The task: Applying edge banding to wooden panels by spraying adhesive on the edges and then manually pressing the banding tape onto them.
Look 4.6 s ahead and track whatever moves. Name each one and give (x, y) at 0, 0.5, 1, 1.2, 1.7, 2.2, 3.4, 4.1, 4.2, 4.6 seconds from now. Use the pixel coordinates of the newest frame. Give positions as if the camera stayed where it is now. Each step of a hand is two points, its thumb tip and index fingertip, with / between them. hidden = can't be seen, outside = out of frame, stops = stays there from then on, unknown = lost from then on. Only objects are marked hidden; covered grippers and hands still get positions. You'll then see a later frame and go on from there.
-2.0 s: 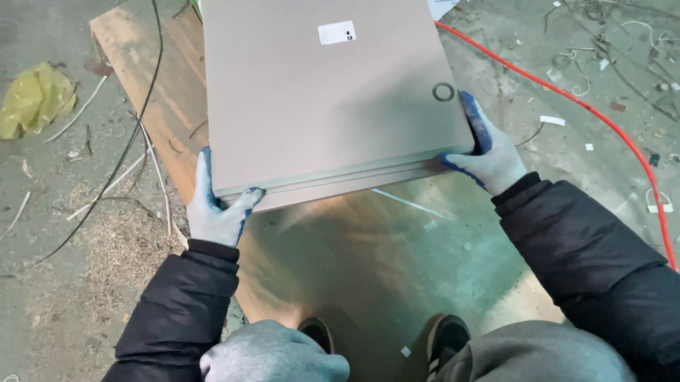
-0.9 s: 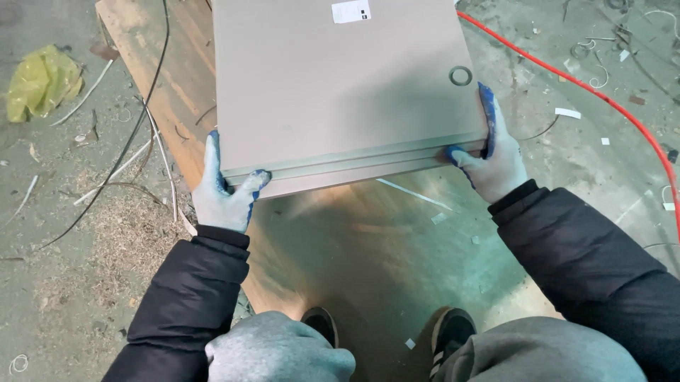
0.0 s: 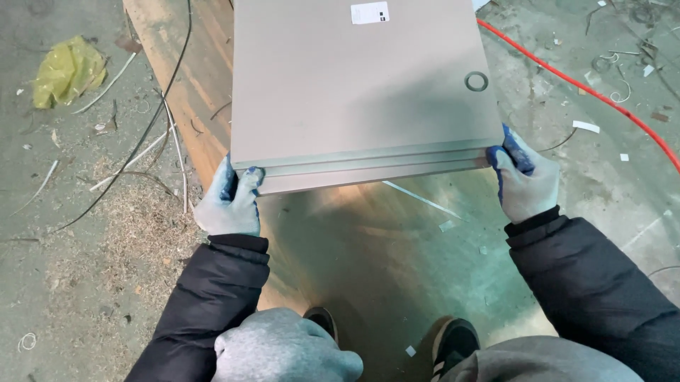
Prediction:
stack of grey laminated panels: (363, 59) (363, 59) (365, 54) (365, 50) (366, 48) (366, 52) (355, 50) (338, 53) stops
left hand: (259, 168)/(231, 153) (256, 172)/(240, 153) (256, 170)/(249, 159) (254, 170)/(251, 163) (249, 170)/(256, 171) (248, 170)/(254, 167) (264, 189)/(223, 141) (245, 193)/(217, 169) stops
right hand: (494, 148)/(506, 125) (491, 153)/(498, 126) (492, 152)/(494, 122) (494, 153)/(500, 125) (496, 152)/(502, 122) (495, 156)/(494, 125) (458, 186)/(484, 129) (449, 179)/(465, 126) (447, 182)/(465, 127) (453, 175)/(471, 124)

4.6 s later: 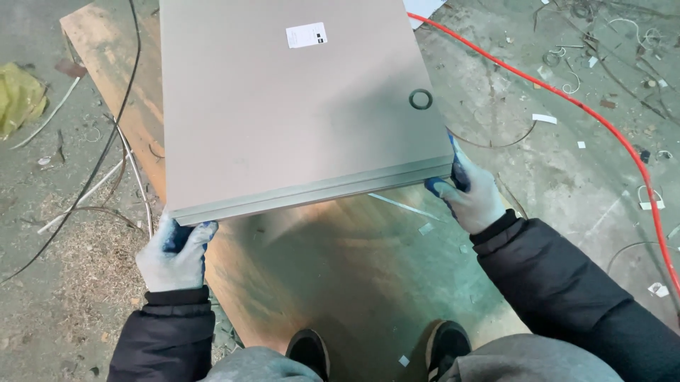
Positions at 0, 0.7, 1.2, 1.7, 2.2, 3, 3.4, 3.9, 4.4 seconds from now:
stack of grey laminated panels: (301, 74) (304, 77) (313, 57) (328, 47) (315, 43) (302, 50) (308, 87) (305, 87) (314, 85)
left hand: (210, 221)/(182, 199) (221, 216)/(201, 204) (249, 232)/(229, 217) (229, 162)/(218, 143) (102, 26)/(97, 26) (116, 23)/(104, 15) (116, 25)/(119, 59) (124, 37)/(137, 72) (129, 46)/(136, 77)
right hand: (428, 186)/(440, 133) (441, 181)/(453, 140) (467, 149)/(464, 137) (466, 132)/(473, 96) (495, 68)/(498, 48) (470, 124)/(512, 60) (458, 179)/(502, 140) (496, 125)/(503, 94) (489, 84)/(493, 90)

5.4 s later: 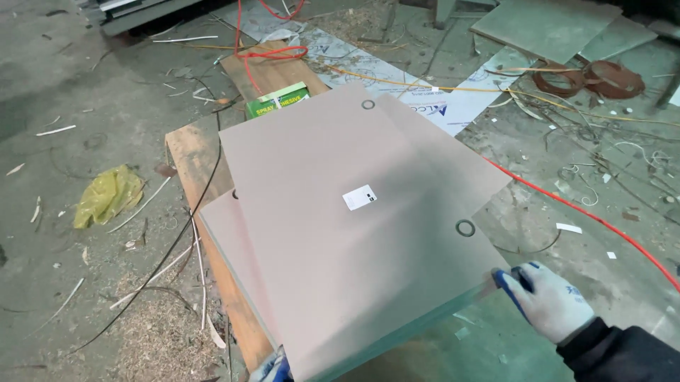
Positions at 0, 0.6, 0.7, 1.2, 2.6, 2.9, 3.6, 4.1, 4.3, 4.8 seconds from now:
stack of grey laminated panels: (356, 214) (355, 226) (354, 230) (330, 245) (359, 170) (361, 174) (353, 164) (354, 168) (360, 173) (364, 180)
left hand: (283, 360)/(286, 345) (237, 205)/(222, 205) (227, 217)/(218, 228) (211, 284)/(220, 294) (257, 202)/(263, 185) (263, 223)/(263, 205) (284, 247)/(260, 233) (302, 268)/(260, 247) (306, 280)/(263, 259) (307, 282)/(266, 261)
right hand: (499, 272)/(511, 292) (475, 261)/(464, 259) (473, 299)/(462, 274) (451, 295)/(445, 287) (463, 205)/(465, 190) (475, 223)/(481, 203) (447, 205)/(454, 181) (451, 213)/(455, 192) (460, 229)/(465, 206) (464, 234)/(477, 203)

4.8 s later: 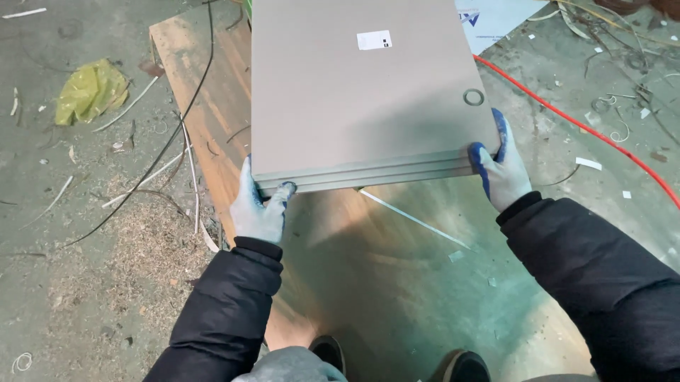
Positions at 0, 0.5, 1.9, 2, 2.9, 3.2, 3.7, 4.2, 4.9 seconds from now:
left hand: (293, 181)/(249, 155) (292, 185)/(255, 165) (288, 187)/(257, 168) (289, 187)/(257, 167) (283, 188)/(252, 169) (276, 186)/(248, 169) (276, 192)/(251, 181) (276, 189)/(270, 177) (274, 190)/(272, 190)
right hand: (475, 144)/(496, 110) (485, 168)/(494, 145) (486, 166)/(493, 153) (483, 164)/(492, 152) (482, 165)/(491, 149) (486, 164)/(499, 147) (494, 162)/(501, 147) (495, 163)/(488, 152) (496, 164)/(486, 159)

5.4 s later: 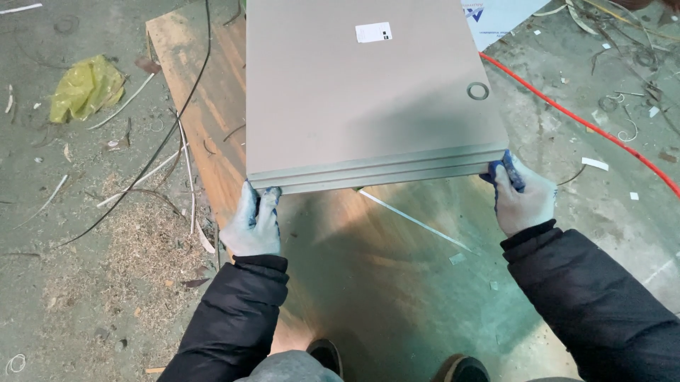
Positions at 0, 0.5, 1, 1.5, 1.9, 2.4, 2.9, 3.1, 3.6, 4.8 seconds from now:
left hand: (270, 189)/(260, 183) (264, 183)/(246, 167) (252, 179)/(247, 171) (253, 178)/(242, 173) (253, 179)/(242, 175) (246, 177)/(263, 187) (251, 180)/(256, 178) (252, 181)/(253, 178) (254, 183)/(253, 176) (279, 189)/(236, 158)
right hand: (499, 164)/(493, 156) (506, 154)/(514, 132) (495, 154)/(504, 140) (497, 149)/(501, 139) (498, 150)/(501, 140) (502, 158)/(504, 140) (501, 156)/(500, 168) (502, 157)/(500, 145) (505, 159)/(506, 136) (522, 147)/(490, 120)

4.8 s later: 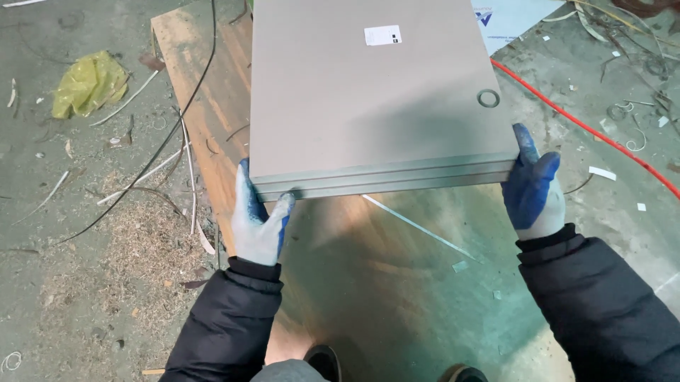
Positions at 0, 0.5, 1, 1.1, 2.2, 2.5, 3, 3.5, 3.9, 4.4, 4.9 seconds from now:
stack of grey laminated panels: (377, 70) (376, 65) (374, 63) (374, 62) (372, 41) stops
left hand: (288, 195)/(245, 163) (210, 193)/(242, 157) (215, 190)/(249, 153) (227, 185)/(251, 159) (198, 182)/(200, 153) (234, 98)/(227, 61) unknown
right hand: (539, 158)/(505, 130) (526, 145)/(480, 129) (548, 155)/(502, 129) (565, 161)/(511, 132) (608, 164)/(564, 132) outside/(660, 84) unknown

